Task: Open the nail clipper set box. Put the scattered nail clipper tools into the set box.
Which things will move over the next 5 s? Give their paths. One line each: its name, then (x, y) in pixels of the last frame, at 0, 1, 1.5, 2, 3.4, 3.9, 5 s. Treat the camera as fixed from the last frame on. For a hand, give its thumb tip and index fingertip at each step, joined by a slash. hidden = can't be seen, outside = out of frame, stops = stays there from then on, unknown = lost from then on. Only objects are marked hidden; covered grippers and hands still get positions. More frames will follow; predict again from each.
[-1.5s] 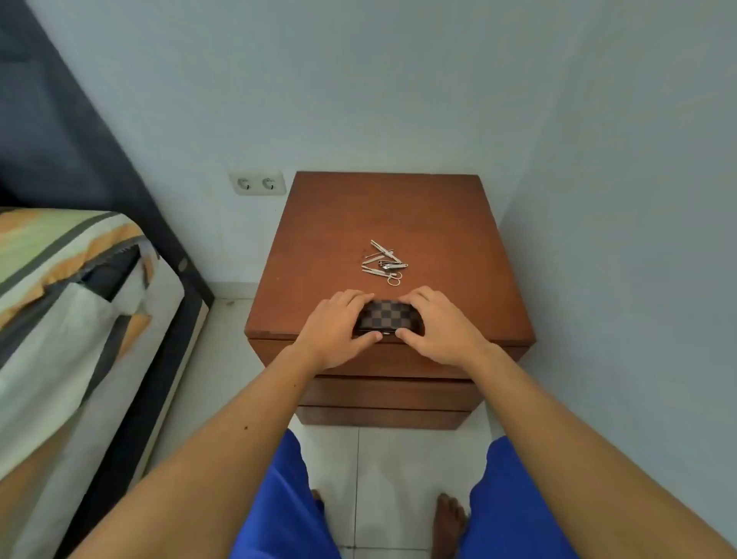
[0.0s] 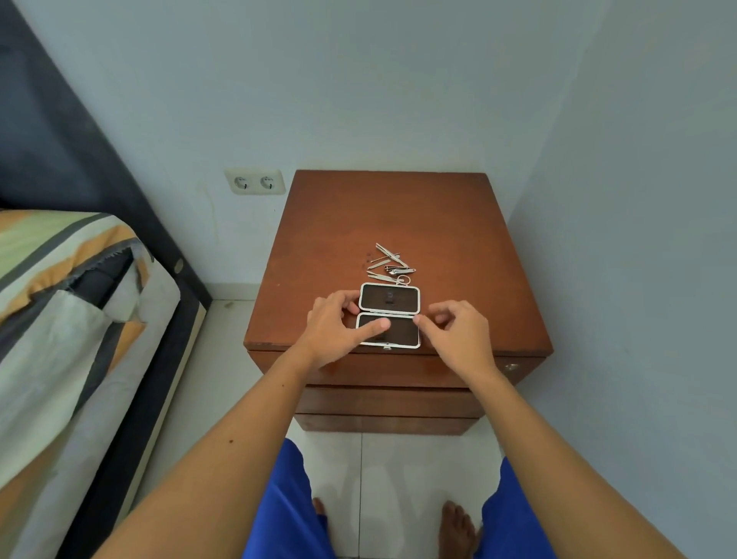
silver nail clipper: (402, 271) (402, 271) (402, 271) (402, 271) (404, 314) (405, 325) (405, 326)
left hand: (387, 319)/(367, 296) (372, 340)/(349, 331) (375, 348)/(352, 343) (376, 341)/(353, 329) (364, 300)/(366, 288) stops
right hand: (416, 316)/(427, 310) (419, 309)/(418, 312) (408, 294)/(422, 299) (418, 291)/(422, 291) (403, 312)/(401, 303) (403, 336)/(400, 312) (402, 269)/(403, 262)

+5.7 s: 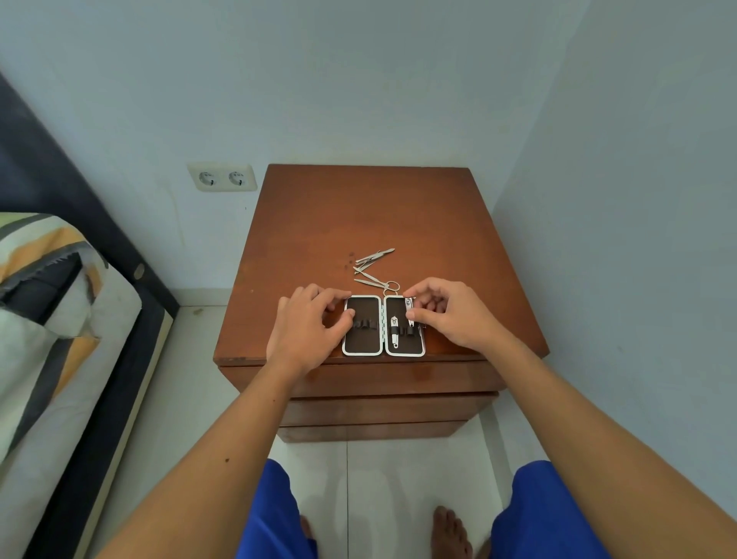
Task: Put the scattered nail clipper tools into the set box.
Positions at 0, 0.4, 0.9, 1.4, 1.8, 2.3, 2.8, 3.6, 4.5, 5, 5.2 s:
silver slanted nail clipper: (410, 312) (411, 327) stops
small silver scissors: (383, 285) (383, 285) (383, 285) (383, 285) (378, 281) (388, 278) (405, 265) (407, 275) (409, 291) (402, 304) (401, 318)
left hand: (348, 306)/(348, 294) (348, 307)/(349, 295) (372, 338)/(353, 294) (374, 360)/(354, 292) stops
right hand: (409, 316)/(406, 300) (409, 327)/(408, 312) (409, 344)/(409, 318) (412, 318)/(414, 302) (381, 287)/(387, 277) (392, 280)/(395, 274) (408, 264)/(406, 252) (418, 283)/(410, 270) (407, 278)/(404, 272) (396, 292)/(392, 287) (398, 311)/(395, 298)

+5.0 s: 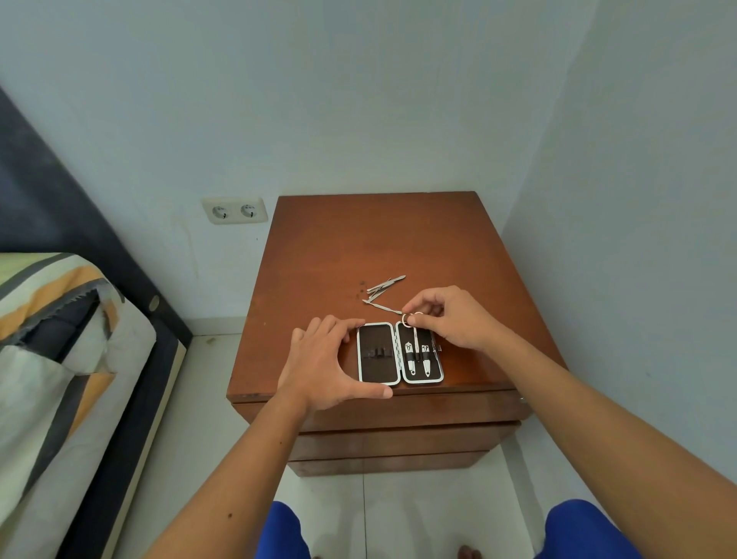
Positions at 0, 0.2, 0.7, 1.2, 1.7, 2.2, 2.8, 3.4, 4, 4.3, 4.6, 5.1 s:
small silver scissors: (416, 333) (416, 347) stops
metal cuticle pusher: (387, 282) (387, 282) (387, 282) (386, 283) (387, 279) (394, 273) (396, 261) (384, 303) (377, 338) (378, 352) stops
thin metal ear pick: hidden hidden hidden (383, 283) (383, 283) (383, 283) (383, 283) hidden hidden hidden hidden (392, 300)
right hand: (409, 321)/(405, 315) (412, 340)/(408, 327) (413, 372)/(408, 332) (403, 280)/(403, 276) (401, 283)/(403, 284) (407, 285)/(398, 273) (394, 280)/(395, 272) (382, 314)/(382, 280) (376, 348)/(374, 314) (378, 369)/(374, 326) (384, 332)/(383, 310) (402, 299)/(403, 304)

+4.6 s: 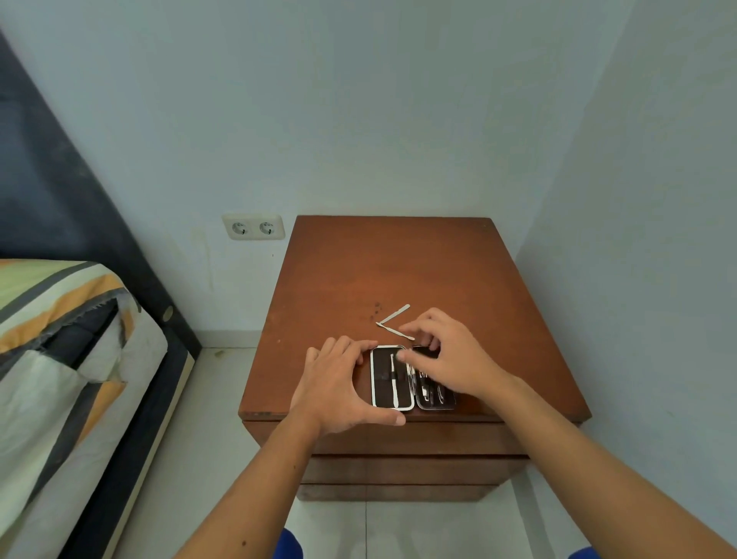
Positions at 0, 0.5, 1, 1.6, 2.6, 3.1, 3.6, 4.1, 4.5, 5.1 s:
thin metal ear pick: hidden (410, 324) (398, 349) (386, 353) (385, 363) (386, 377) (386, 385) stops
slim metal cuticle knife: (395, 331) (395, 331) (395, 331) (395, 331) (395, 331) (395, 331) (389, 329) (389, 333) (400, 336) (413, 309)
right hand: (399, 356)/(398, 333) (416, 322)/(417, 328) (402, 341)/(401, 336) (382, 351)/(390, 334) (381, 370)/(379, 340) (383, 397)/(382, 357) (395, 336)/(396, 332) (402, 328)/(400, 337) (410, 326)/(409, 331) (421, 296)/(417, 292)

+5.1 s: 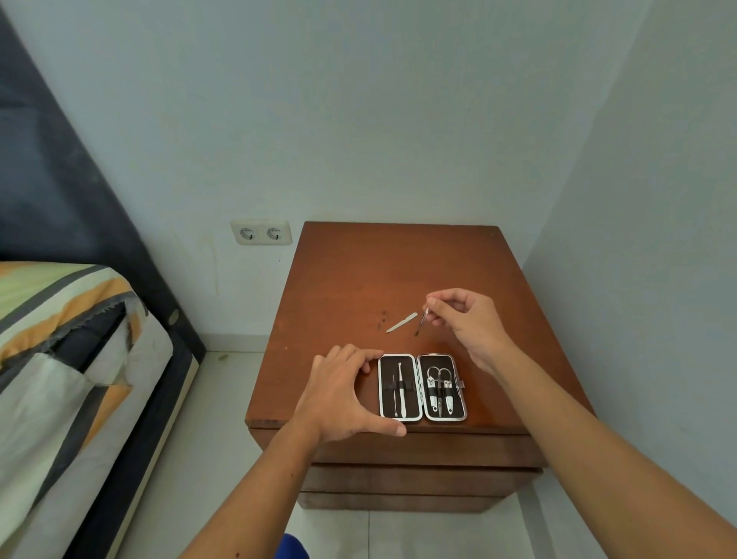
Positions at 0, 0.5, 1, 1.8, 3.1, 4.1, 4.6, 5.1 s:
slim metal cuticle knife: (423, 319) (398, 341) (409, 341) (406, 346) (387, 380) (379, 392) stops
flat metal nail file: (402, 322) (402, 322) (402, 322) (402, 322) (402, 322) (404, 320) (406, 323) (406, 359)
right hand: (429, 305)/(426, 301) (404, 324)/(404, 324) (416, 320)/(416, 322) (408, 325)/(407, 324) (384, 383)/(381, 352) (386, 319)/(421, 313) (402, 326)/(410, 304) (404, 364)/(406, 339)

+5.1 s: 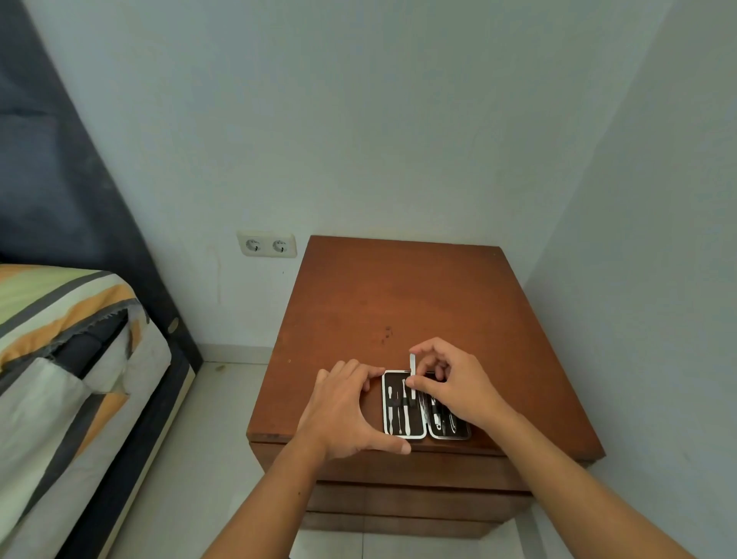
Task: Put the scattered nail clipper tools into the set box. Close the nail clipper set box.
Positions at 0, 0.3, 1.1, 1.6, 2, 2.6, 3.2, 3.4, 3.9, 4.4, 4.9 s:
checkered manicure set case: (424, 405) (423, 405) (423, 406) (424, 404) (424, 400) (421, 403) (425, 394) (429, 409) (428, 420) stops
flat metal nail file: (412, 376) (414, 395) (415, 406) (423, 399) (423, 399) (423, 399) (423, 399) hidden hidden hidden hidden
left hand: (414, 449)/(388, 370) (415, 450)/(389, 370) (414, 449)/(389, 369) (413, 445)/(390, 372) (392, 395)/(386, 362) (384, 388)/(385, 363) (396, 378)/(398, 363) (398, 408)/(399, 379) (404, 424)/(391, 398) (418, 428)/(412, 403) (413, 431)/(403, 398)
right hand: (407, 381)/(411, 356) (408, 405)/(408, 367) (410, 424)/(409, 383) (465, 388)/(453, 372) (461, 437)/(480, 437) (454, 447)/(470, 447) (457, 374)/(453, 364) (465, 390)/(462, 381) (460, 426)/(460, 406) (444, 430)/(445, 410) (458, 427)/(455, 406)

